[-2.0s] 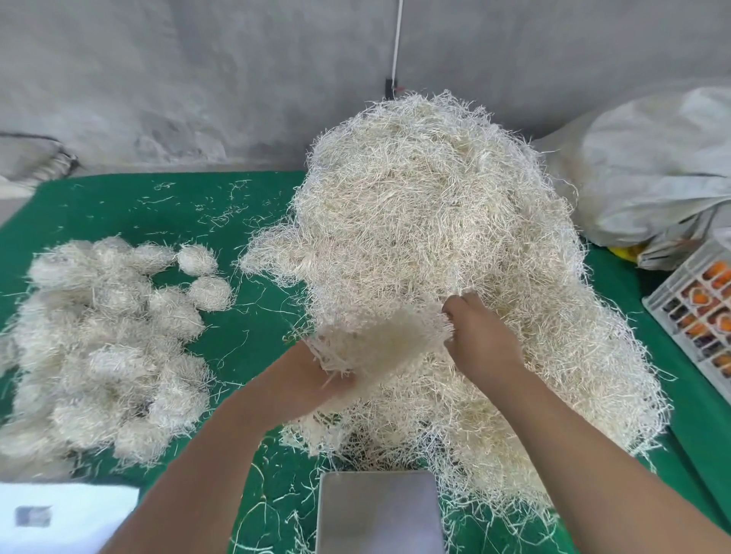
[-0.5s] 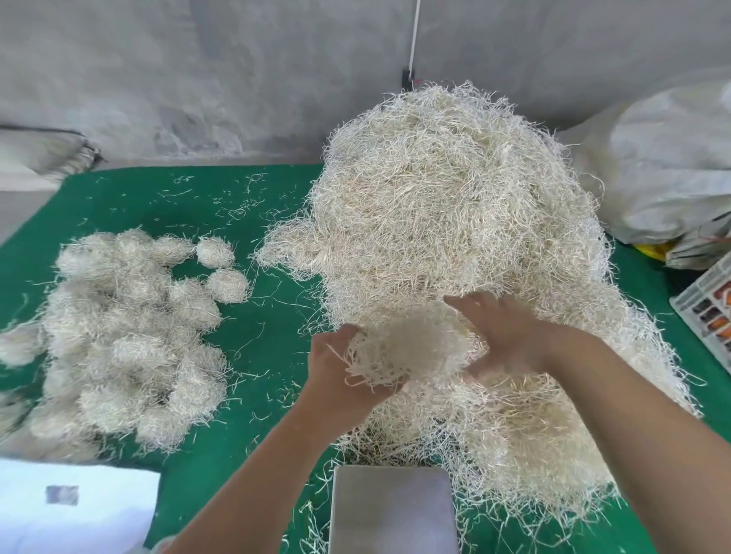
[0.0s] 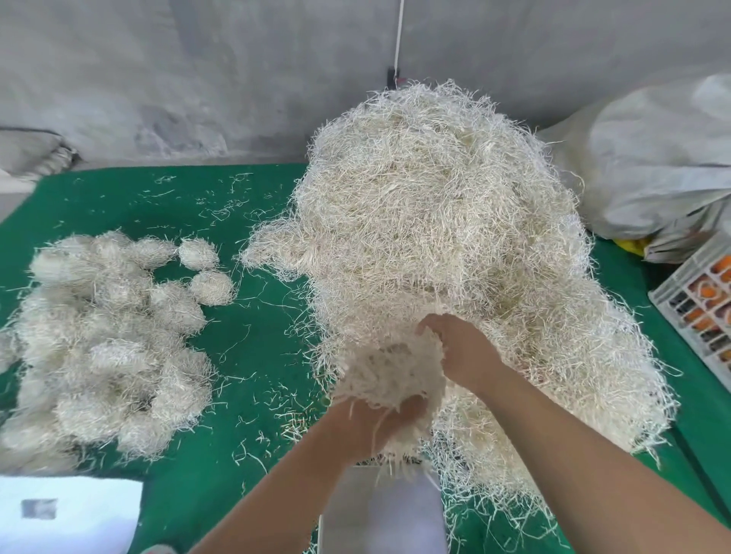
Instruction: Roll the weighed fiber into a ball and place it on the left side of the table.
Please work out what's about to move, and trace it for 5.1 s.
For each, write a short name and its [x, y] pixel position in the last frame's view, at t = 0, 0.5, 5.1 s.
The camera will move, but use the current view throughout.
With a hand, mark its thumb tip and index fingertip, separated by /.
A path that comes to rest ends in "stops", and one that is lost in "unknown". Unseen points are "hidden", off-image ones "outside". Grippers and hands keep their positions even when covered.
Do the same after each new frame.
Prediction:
handful of pale shredded fiber: [391, 371] [384, 356] [394, 368]
right hand: [440, 350]/[420, 338] [443, 336]/[430, 331] [390, 358]/[377, 364]

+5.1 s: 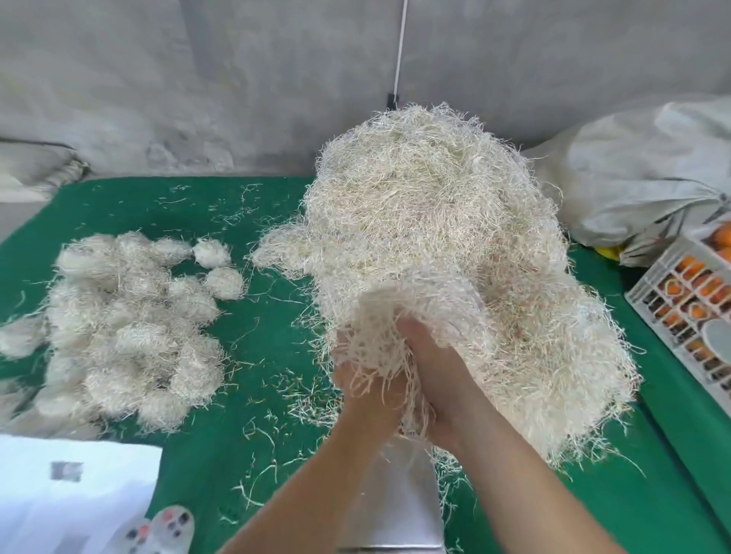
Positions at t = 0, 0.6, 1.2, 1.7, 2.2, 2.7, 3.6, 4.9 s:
handful of pale shredded fiber: [394, 331] [381, 443] [382, 475] [388, 499] [388, 499] [383, 481] [391, 454] [387, 441]
left hand: [386, 377]/[378, 367] [377, 462]/[365, 443] [370, 472]/[358, 430] [357, 472]/[346, 407] [375, 479]/[365, 423] [347, 440]/[333, 437] [366, 442]/[328, 384] [386, 401]/[390, 386]
right hand: [392, 310]/[380, 331] [373, 443]/[404, 429] [394, 490]/[403, 436] [409, 454]/[413, 412] [409, 470]/[415, 432] [404, 436]/[418, 457] [412, 360]/[421, 330] [388, 333]/[392, 319]

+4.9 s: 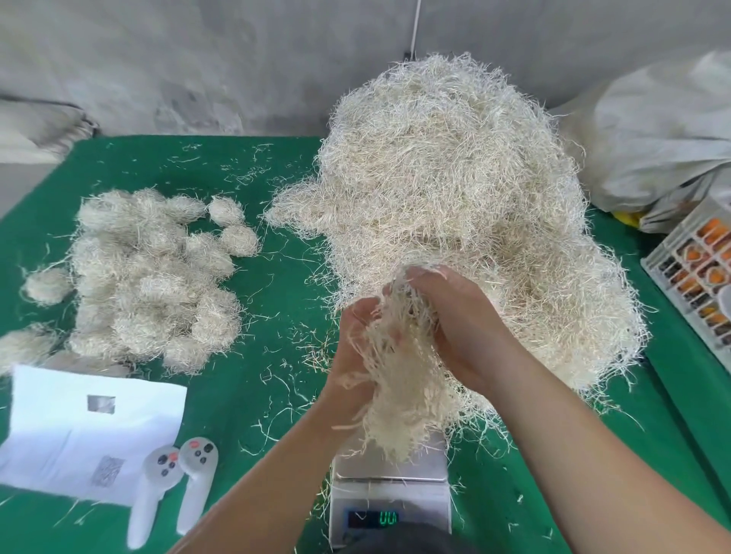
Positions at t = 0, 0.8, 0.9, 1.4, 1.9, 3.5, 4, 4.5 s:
handful of pale shredded fiber: [402, 366] [364, 463] [360, 465] [338, 407] [389, 370] [408, 378] [392, 432] [392, 411]
left hand: [402, 331]/[404, 323] [342, 421]/[327, 449] [327, 423]/[316, 448] [277, 383]/[291, 385] [357, 306]/[354, 337] [351, 392]/[363, 397] unknown
right hand: [406, 266]/[408, 261] [505, 180]/[517, 188] [528, 163]/[548, 171] [497, 262]/[507, 249] [409, 328]/[397, 298] [426, 369]/[430, 351] [405, 431]/[410, 379] [416, 393]/[414, 370]

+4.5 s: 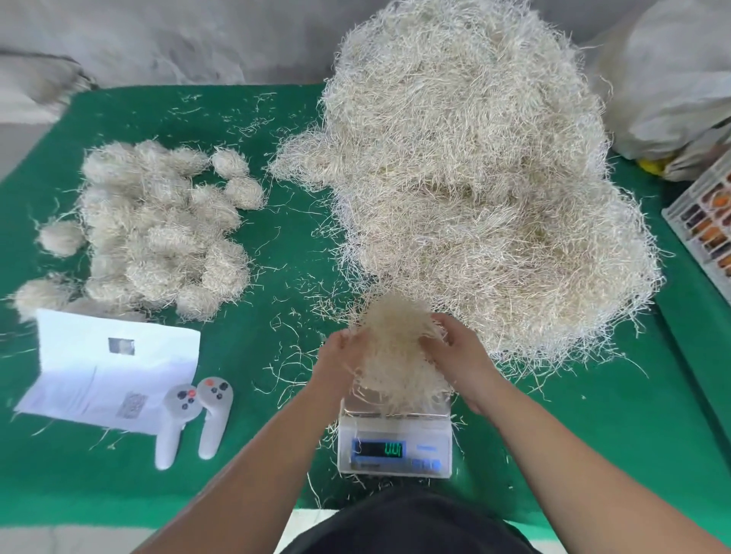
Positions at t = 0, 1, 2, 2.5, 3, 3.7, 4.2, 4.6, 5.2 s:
handful of pale shredded fiber: [396, 354] [402, 370] stops
small tuft of pale fiber: hidden hidden hidden [444, 235] [429, 168] [383, 204] [370, 195] [372, 175] [322, 214]
left hand: [368, 327]/[358, 332] [385, 362]/[393, 337] [393, 317]/[400, 291] [411, 249]/[417, 227] [414, 159]/[422, 162] [299, 141]/[310, 157] [321, 137]/[331, 150] [323, 76]/[338, 98] [270, 161]/[289, 166]
right hand: [420, 334]/[419, 314] [426, 364]/[425, 319] [454, 274]/[450, 251] [459, 223]/[465, 226] [423, 208]/[439, 164] [502, 228]/[496, 233] [479, 207]/[488, 170] [417, 265]/[432, 268] [489, 229]/[491, 235]

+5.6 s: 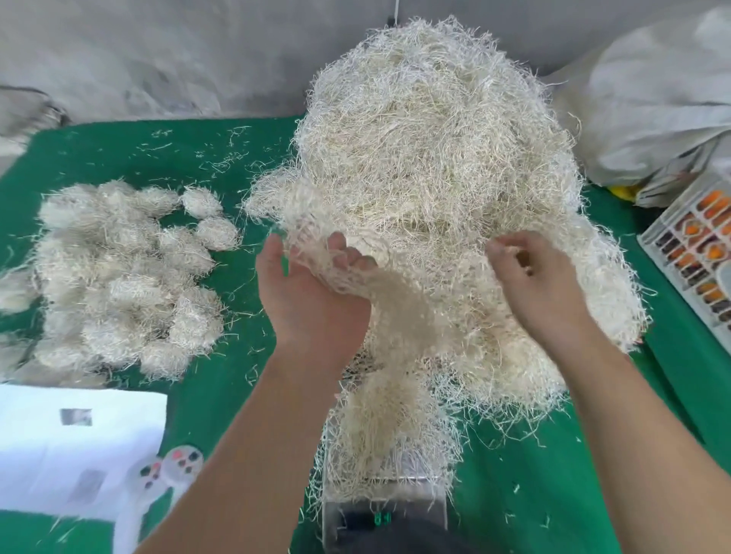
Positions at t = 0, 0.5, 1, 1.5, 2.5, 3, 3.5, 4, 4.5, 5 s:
small tuft of pale fiber: [371, 286] [382, 385] [371, 390] hidden hidden hidden hidden hidden hidden hidden
left hand: [285, 232]/[327, 222] [335, 387]/[336, 375] [317, 400]/[286, 358] [331, 377]/[328, 351] [339, 380]/[337, 351] [362, 341]/[374, 372] [347, 345]/[353, 349] [312, 397]/[309, 409] [274, 419]/[269, 434] [342, 397]/[331, 389]
right hand: [488, 244]/[493, 236] [420, 382]/[415, 375] [418, 403]/[430, 350] [414, 405]/[404, 382] [393, 374]/[409, 355] [392, 343]/[391, 356] [442, 319]/[439, 321] [488, 261]/[487, 260] [549, 179]/[545, 184] [480, 254]/[482, 234]

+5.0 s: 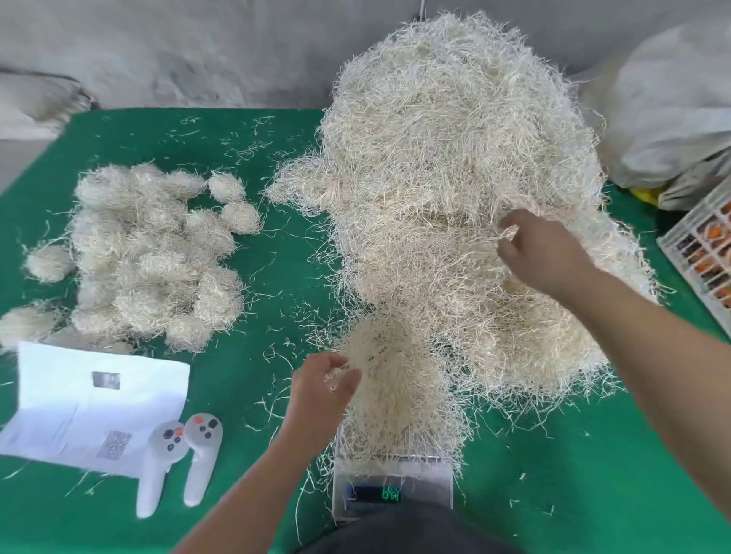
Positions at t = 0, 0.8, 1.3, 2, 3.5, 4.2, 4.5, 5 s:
handful of pale shredded fiber: [400, 402] [401, 408] [409, 420] [409, 420] [335, 402] [361, 297] [398, 285] [428, 326]
left hand: [359, 370]/[349, 362] [346, 383]/[333, 359] [384, 388]/[378, 343] [378, 404]/[378, 363] [343, 360]/[350, 365] [334, 254]/[361, 266] [395, 269]/[397, 284] [436, 272]/[450, 286]
right hand: [499, 241]/[501, 223] [424, 386]/[427, 348] [467, 442]/[453, 357] [435, 399]/[448, 340] [461, 293]/[453, 301] [474, 213]/[485, 192] [395, 253]/[374, 270] [444, 290]/[408, 306]

